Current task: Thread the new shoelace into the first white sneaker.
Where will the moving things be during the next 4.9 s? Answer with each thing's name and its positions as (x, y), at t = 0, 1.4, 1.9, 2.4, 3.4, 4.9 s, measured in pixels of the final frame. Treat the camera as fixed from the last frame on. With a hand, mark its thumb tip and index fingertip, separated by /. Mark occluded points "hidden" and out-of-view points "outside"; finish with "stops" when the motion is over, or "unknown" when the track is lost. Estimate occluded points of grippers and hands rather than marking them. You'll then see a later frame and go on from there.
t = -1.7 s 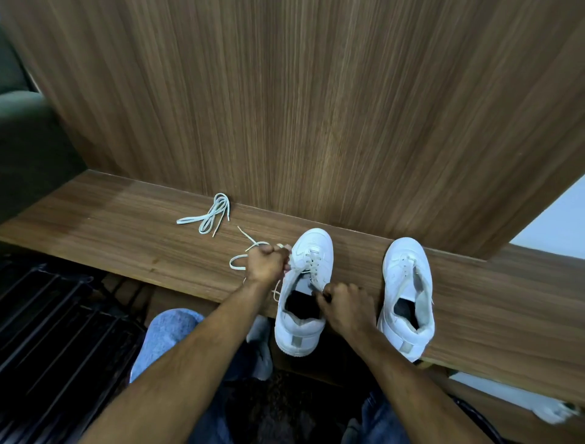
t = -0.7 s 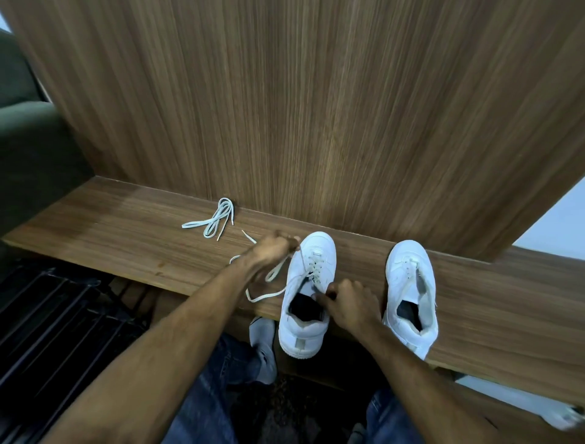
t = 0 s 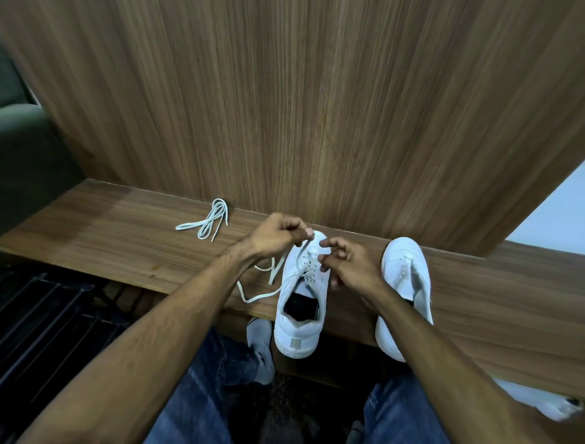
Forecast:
white shoelace: (296, 261) (303, 271) (307, 273) (313, 274) (315, 272) (320, 269)
left hand: (312, 233)/(311, 241) (254, 212)/(246, 216) (305, 262)/(307, 263) (309, 278)/(309, 273) (315, 279)/(309, 279) (302, 277)/(294, 283)
right hand: (322, 257)/(319, 249) (351, 259)/(351, 261) (315, 286)/(316, 280) (321, 286)/(318, 283) (322, 287)/(315, 282) (397, 219)/(395, 213)

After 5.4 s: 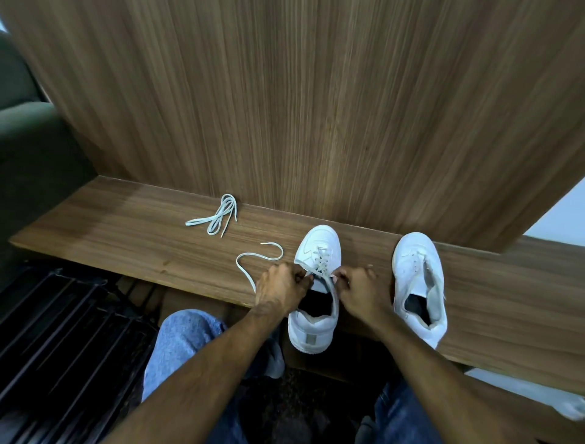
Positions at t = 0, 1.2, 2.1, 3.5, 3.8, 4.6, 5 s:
white shoelace: (319, 268) (318, 270) (327, 264) (349, 242) (332, 231) (318, 268) (319, 266)
left hand: (312, 274)/(304, 279) (293, 264)/(282, 272) (377, 206)/(365, 231) (346, 233)/(350, 211) (307, 199)/(314, 213) (283, 253)/(286, 240) (313, 270)/(316, 263)
right hand: (339, 276)/(331, 276) (355, 277)/(343, 278) (345, 228)/(330, 260) (348, 221)/(340, 234) (363, 205)/(361, 220) (363, 266)/(361, 257) (335, 275)/(331, 277)

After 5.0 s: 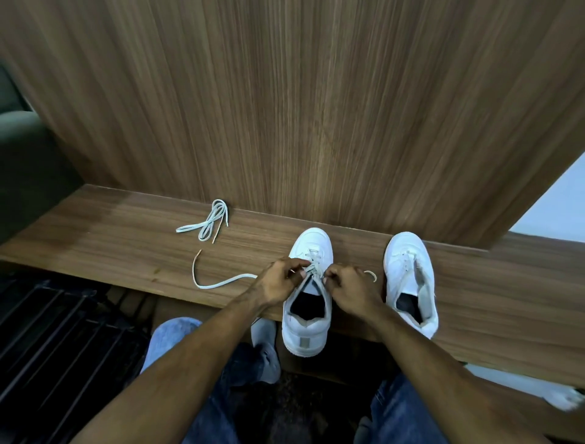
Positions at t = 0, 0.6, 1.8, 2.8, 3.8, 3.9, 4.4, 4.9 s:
white shoelace: (311, 269) (311, 278) (329, 257) (316, 272) (310, 277) (315, 278) (311, 273) (312, 273)
left hand: (305, 273)/(309, 266) (281, 278)/(279, 280) (331, 275)/(334, 253) (312, 251)/(326, 264) (305, 281)/(303, 278) (306, 281)/(306, 278) (306, 269)/(308, 269) (308, 278)/(310, 274)
right hand: (327, 278)/(324, 279) (352, 288)/(356, 292) (342, 211)/(339, 211) (339, 288)/(325, 274) (311, 277)/(315, 279) (313, 276)/(316, 278) stops

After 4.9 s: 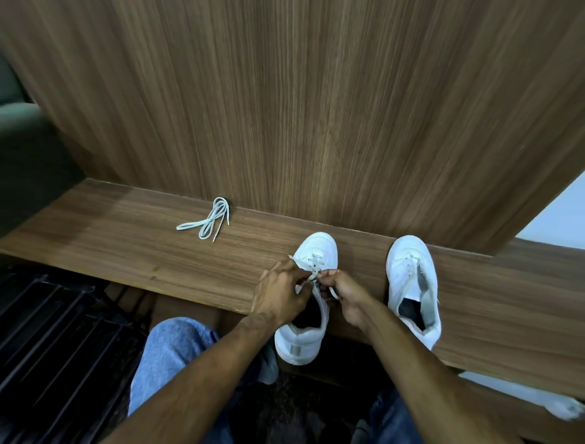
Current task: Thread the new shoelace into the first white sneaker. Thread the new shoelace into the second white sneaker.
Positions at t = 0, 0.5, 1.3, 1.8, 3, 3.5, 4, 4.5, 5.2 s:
white sneaker: (306, 298) (306, 298) (306, 298) (306, 298) (262, 259) (264, 258) stops
white sneaker: (412, 293) (412, 293) (412, 293) (412, 293) (412, 293) (412, 293) (412, 293) (404, 302) (378, 295)
white shoelace: (314, 276) (317, 268) (310, 273) (313, 278) (263, 243) stops
white shoelace: (210, 220) (210, 220) (210, 220) (210, 220) (213, 207) (227, 225) (260, 202) (360, 261) (397, 232)
left hand: (310, 280)/(312, 276) (318, 273)/(310, 285) (312, 256)/(306, 266) (291, 268)/(288, 277) (230, 216)/(218, 207) (223, 232)/(220, 230) (249, 219)/(253, 216) (349, 272)/(350, 267) (381, 242)/(385, 242)
right hand: (317, 281)/(314, 278) (319, 282)/(313, 283) (319, 279)/(313, 281) (349, 287)/(344, 282) (262, 267)/(270, 246) (265, 264)/(271, 251) (327, 257)/(336, 239) (374, 309)/(401, 272) (402, 219)/(386, 227)

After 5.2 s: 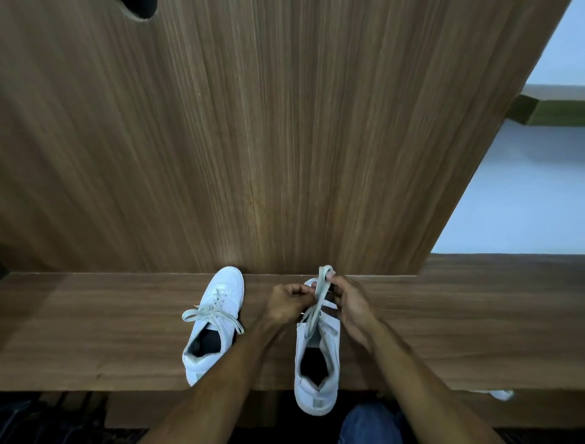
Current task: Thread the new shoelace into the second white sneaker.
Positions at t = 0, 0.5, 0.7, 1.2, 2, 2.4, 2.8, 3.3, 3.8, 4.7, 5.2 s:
white sneaker: (317, 348) (317, 348) (317, 348) (317, 348) (317, 348) (317, 348) (317, 348) (317, 348) (317, 348) (300, 359) (292, 365)
white shoelace: (319, 296) (347, 291) (330, 304) (348, 315) (360, 309) (358, 306) (375, 327) (368, 318) (366, 321) (369, 327) (369, 327)
left hand: (313, 299)/(316, 299) (316, 283)/(320, 283) (323, 290)/(328, 293) (313, 284)/(316, 288) (309, 286)/(311, 290) (309, 289)/(310, 292) (316, 292)/(318, 296) (291, 294)/(293, 297) (296, 307)/(297, 313) (286, 356)/(284, 335) (290, 334)/(288, 328)
right hand: (325, 277)/(314, 286) (372, 294)/(376, 268) (337, 307)/(322, 297) (369, 300)/(371, 293) (360, 291)/(366, 285) (362, 286)/(353, 286) (325, 304)/(323, 294) (375, 298)/(377, 279) (380, 301)/(379, 306) (317, 346)/(306, 330) (313, 333)/(309, 335)

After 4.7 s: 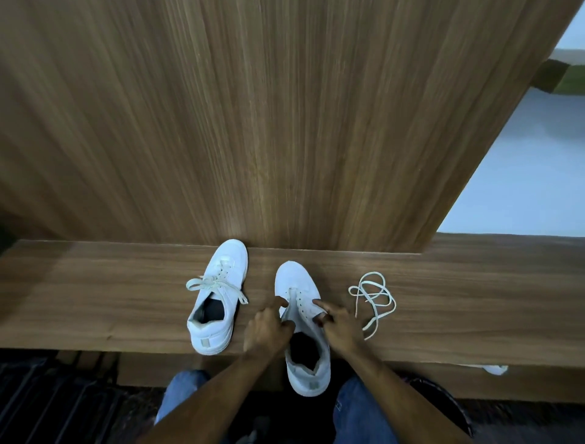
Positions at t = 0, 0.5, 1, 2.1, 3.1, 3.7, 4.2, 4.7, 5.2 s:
white sneaker: (303, 328) (294, 333) stops
left hand: (289, 324)/(287, 305) (293, 305)/(291, 298) (296, 304)/(288, 294) (293, 303)/(293, 293) (289, 300)/(283, 294) (278, 300)/(283, 299) (274, 303)/(283, 298) (280, 295)/(283, 299) (285, 298)/(284, 300)
right hand: (319, 317)/(309, 301) (316, 305)/(312, 306) (314, 298)/(307, 298) (308, 290)/(305, 290) (292, 292)/(289, 296) (289, 295)/(293, 299) (290, 297)/(292, 300) stops

